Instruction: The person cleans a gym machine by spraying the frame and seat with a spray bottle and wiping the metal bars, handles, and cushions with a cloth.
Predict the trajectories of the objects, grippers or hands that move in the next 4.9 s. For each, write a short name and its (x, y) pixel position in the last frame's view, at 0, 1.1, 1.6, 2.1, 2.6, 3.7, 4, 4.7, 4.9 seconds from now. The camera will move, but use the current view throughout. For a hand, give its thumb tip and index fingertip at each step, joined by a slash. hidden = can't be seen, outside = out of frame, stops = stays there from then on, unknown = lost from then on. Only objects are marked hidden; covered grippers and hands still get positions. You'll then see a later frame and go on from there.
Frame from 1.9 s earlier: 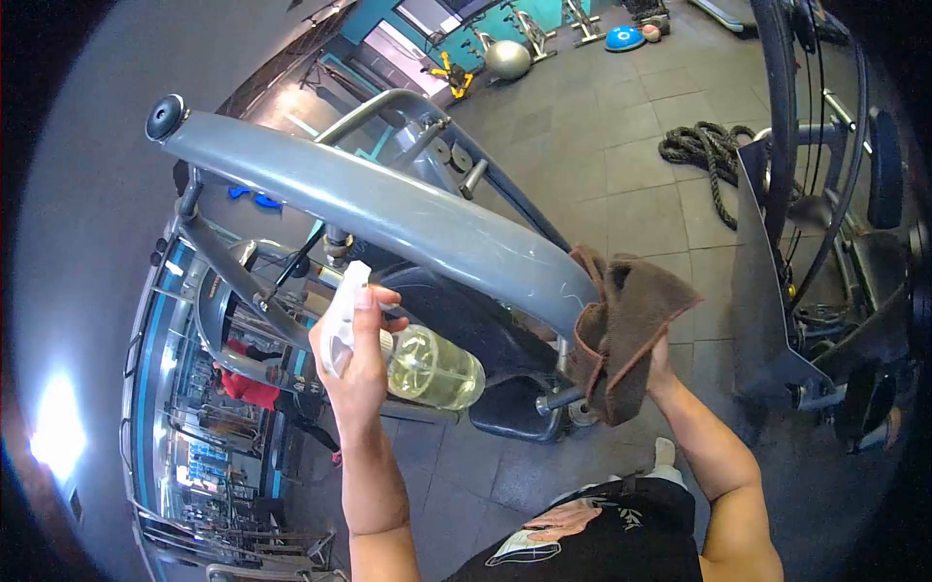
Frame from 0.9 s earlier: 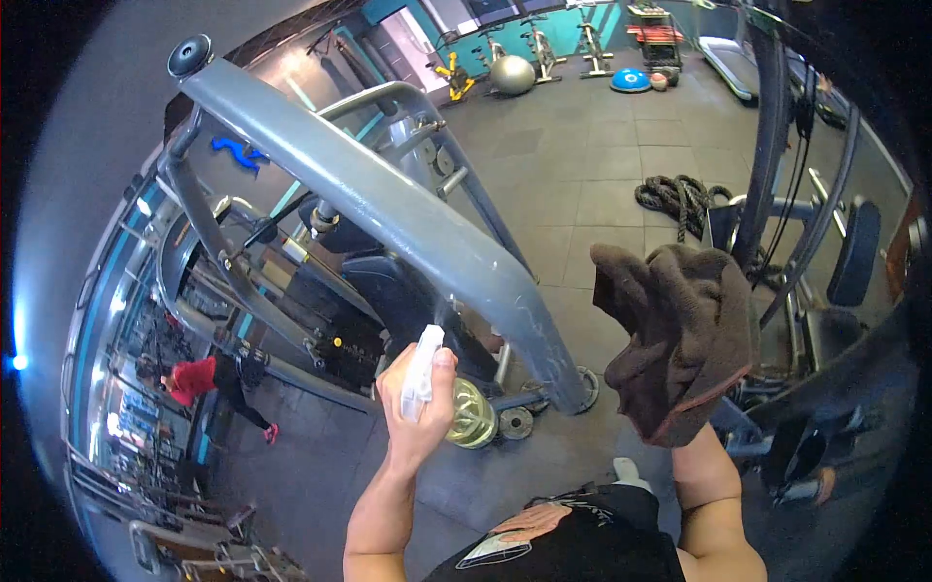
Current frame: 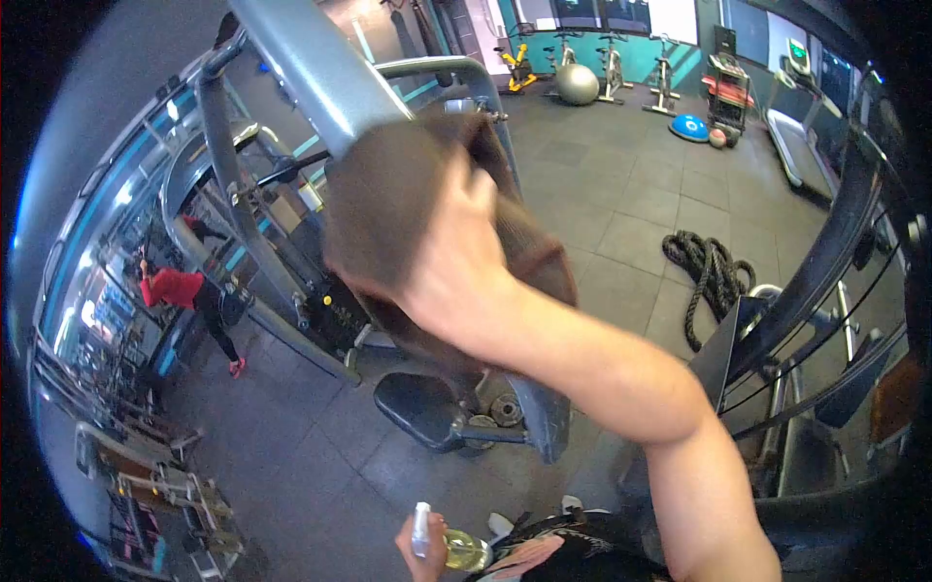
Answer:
spray bottle with yellow liquid: (453, 546) (427, 522) (420, 518) (368, 477) (426, 521) (378, 482) (357, 452) (429, 532) (424, 534)
brown cleaning cloth: (430, 240) (531, 358) (408, 214) (264, 43) (379, 181) (338, 118) (290, 3) (492, 298) (494, 306)
left hand: (428, 514)/(436, 517) (420, 489)/(423, 491) (413, 483)/(409, 477) (366, 458)/(371, 458) (419, 492)/(417, 484) (387, 473)/(392, 472) (364, 446)/(369, 446) (421, 504)/(421, 496) (418, 501)/(413, 494)
right hand: (358, 262)/(369, 187) (480, 399)/(534, 316) (363, 227)/(374, 170) (225, 20)/outside (335, 160)/(340, 112) (303, 181)/(299, 99) (219, 28)/outside (467, 358)/(489, 272) (465, 378)/(491, 284)

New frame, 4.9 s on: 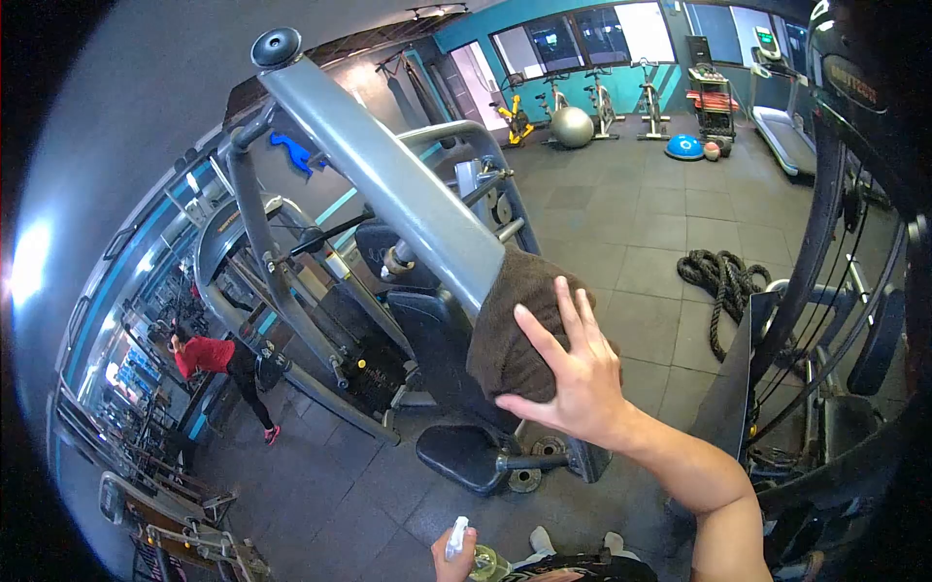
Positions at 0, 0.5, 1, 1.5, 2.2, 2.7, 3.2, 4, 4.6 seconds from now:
spray bottle with yellow liquid: (479, 560) (438, 540) (445, 545) (482, 544) (485, 569) (499, 491) (481, 411) (520, 458) (494, 511)
brown cleaning cloth: (527, 329) (339, 117) (354, 152) (539, 327) (506, 262) (458, 250) (454, 213) (434, 231) (622, 385)
left hand: (471, 529)/(466, 524) (427, 510)/(432, 517) (436, 521)/(437, 526) (472, 521)/(471, 525) (470, 544)/(474, 549) (502, 467)/(502, 471) (481, 389)/(491, 396) (529, 456)/(526, 449) (502, 509)/(500, 507)
right hand: (510, 394)/(523, 311) (293, 128)/(324, 95) (317, 162)/(320, 118) (517, 377)/(525, 306) (501, 254)/(472, 264) (393, 242)/(409, 191) (434, 232)/(450, 190) (455, 248)/(408, 207) (600, 421)/(610, 400)

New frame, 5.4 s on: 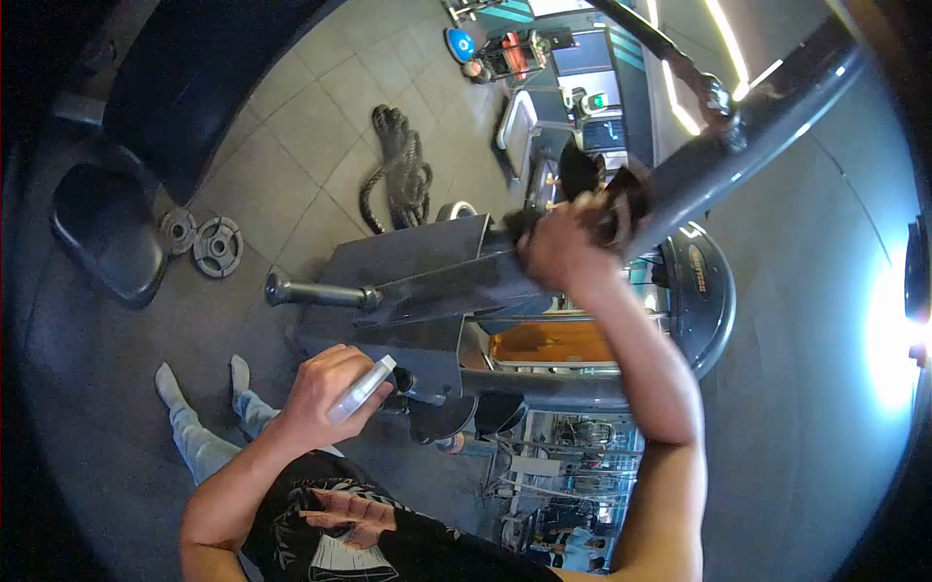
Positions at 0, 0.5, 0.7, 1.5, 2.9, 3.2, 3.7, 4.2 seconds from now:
spray bottle with yellow liquid: (360, 391) (301, 395) (324, 392) (344, 399) (272, 397) (242, 426) (262, 465) (416, 441)
brown cleaning cloth: (590, 211) (434, 272) (514, 251) (420, 273) (325, 297) (304, 277) (328, 262) (327, 381)
left hand: (385, 390)/(374, 380) (327, 391)/(312, 383) (351, 389)/(337, 378) (370, 395)/(355, 387) (296, 387)/(283, 384) (264, 411)/(255, 411) (263, 441)/(256, 439) (421, 417)/(407, 412)
right hand: (527, 238)/(559, 220) (392, 313)/(408, 286) (467, 293)/(492, 257) (376, 313)/(395, 293) (289, 253)/(298, 271) (269, 300)/(287, 269) (290, 270)/(311, 261) (358, 356)/(337, 375)

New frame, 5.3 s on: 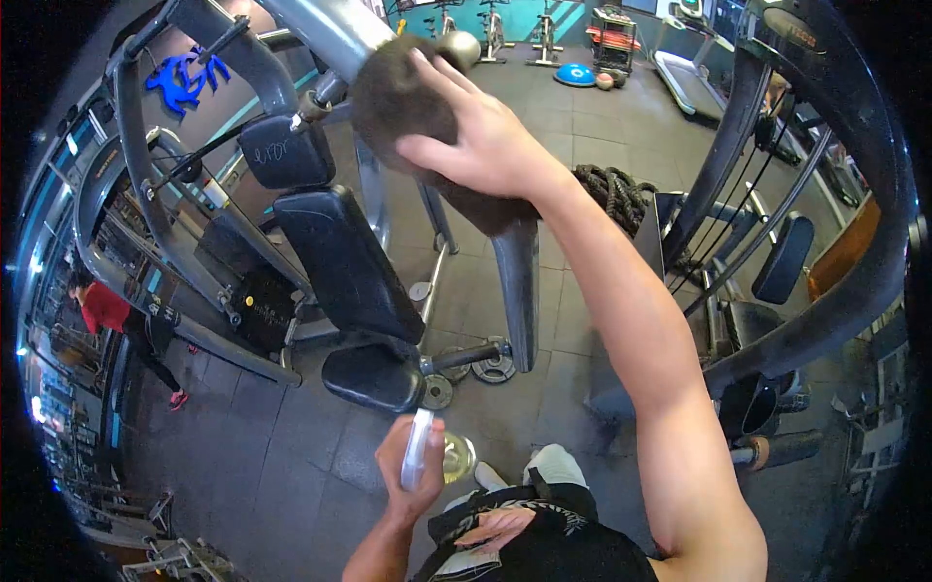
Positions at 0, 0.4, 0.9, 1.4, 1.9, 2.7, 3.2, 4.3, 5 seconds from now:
spray bottle with yellow liquid: (443, 455) (498, 360) (545, 372) (522, 453) (509, 461) (512, 459) (525, 461) (466, 471) (451, 514)
brown cleaning cloth: (425, 128) (517, 145) (378, 102) (484, 172) (520, 270) (423, 101) (518, 301) (343, 50) (472, 180)
left hand: (434, 432)/(436, 433) (490, 316)/(491, 326) (539, 339)/(536, 346) (504, 433)/(502, 437) (486, 442)/(488, 447) (487, 436)/(490, 443) (499, 439)/(500, 447) (454, 455)/(457, 455) (444, 498)/(446, 497)
right hand: (407, 149)/(423, 57) (525, 100)/(491, 123) (313, 59)/outside (460, 213)/(448, 152) (478, 345)/(515, 263) (414, 76)/(371, 102) (504, 350)/(517, 281) (255, 51)/outside (439, 200)/(451, 190)

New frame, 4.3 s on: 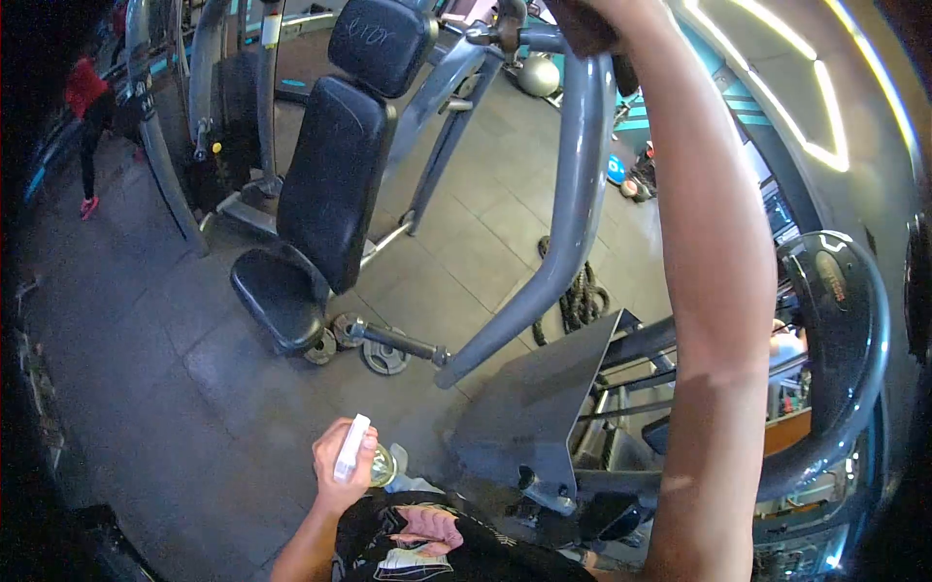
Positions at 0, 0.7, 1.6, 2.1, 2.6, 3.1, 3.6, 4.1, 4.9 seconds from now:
spray bottle with yellow liquid: (370, 461) (332, 497) (347, 468) (383, 455) (361, 477) (374, 480) (407, 477) (442, 475) (452, 467)
brown cleaning cloth: (590, 29) (555, 208) (597, 156) (498, 336) (565, 120) (555, 296) (543, 87) (480, 346) (584, 187)
left hand: (367, 439)/(366, 440) (332, 477)/(332, 476) (340, 438)/(341, 443) (369, 420)/(366, 429) (335, 444)/(317, 441) (351, 452)/(338, 450) (382, 449)/(375, 449) (428, 444)/(419, 445) (449, 444)/(439, 443)
right hand: outside (513, 200)/(530, 200) (615, 68)/(602, 76) (498, 304)/(467, 280) (601, 57)/(554, 39) (521, 303)/(565, 262) (578, 60)/(567, 32) (451, 359)/(482, 328) (535, 212)/(613, 134)

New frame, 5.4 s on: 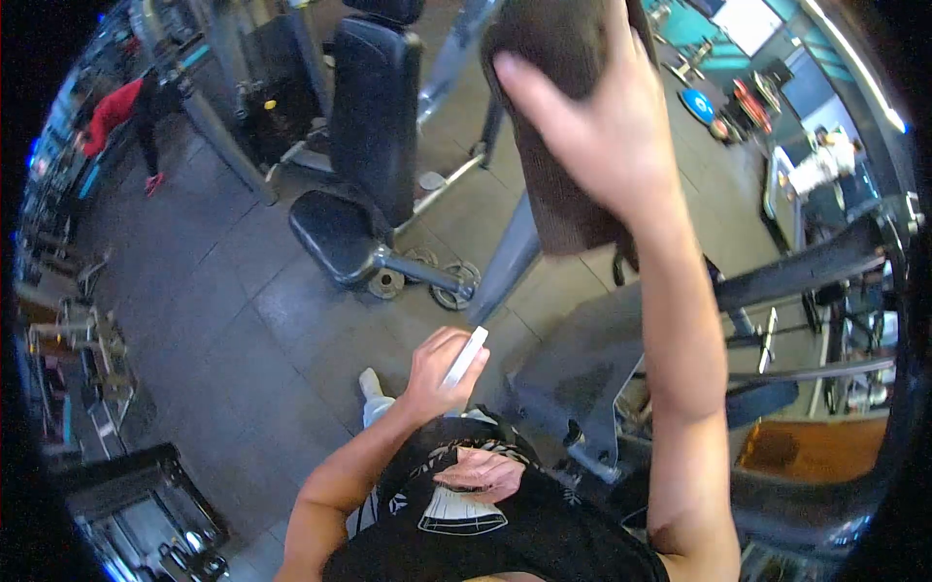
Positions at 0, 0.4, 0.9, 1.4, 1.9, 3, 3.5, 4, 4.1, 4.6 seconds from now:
spray bottle with yellow liquid: (460, 367) (421, 348) (308, 361) (313, 381) (344, 393) (362, 387) (346, 393) (344, 394) (346, 391) (300, 347)
brown cleaning cloth: (565, 116) (583, 105) (493, 306) (453, 321) (553, 259) (469, 326) (494, 270) (491, 313) (481, 314) (621, 78)
left hand: (484, 353)/(475, 351) (443, 342)/(437, 333) (325, 360)/(322, 354) (324, 365)/(319, 363) (350, 366)/(342, 368) (355, 357)/(344, 351) (332, 359)/(323, 361) (333, 366)/(331, 370) (339, 363)/(338, 366) (316, 340)/(316, 335)
right hand: (515, 74)/(614, 6) outside (490, 284)/(537, 299) (506, 303)/(500, 284) (532, 208)/(552, 217) (410, 327)/(440, 305) (506, 239)/(461, 250) (447, 309)/(470, 302) (428, 316)/(454, 303) (535, 148)/(540, 86)

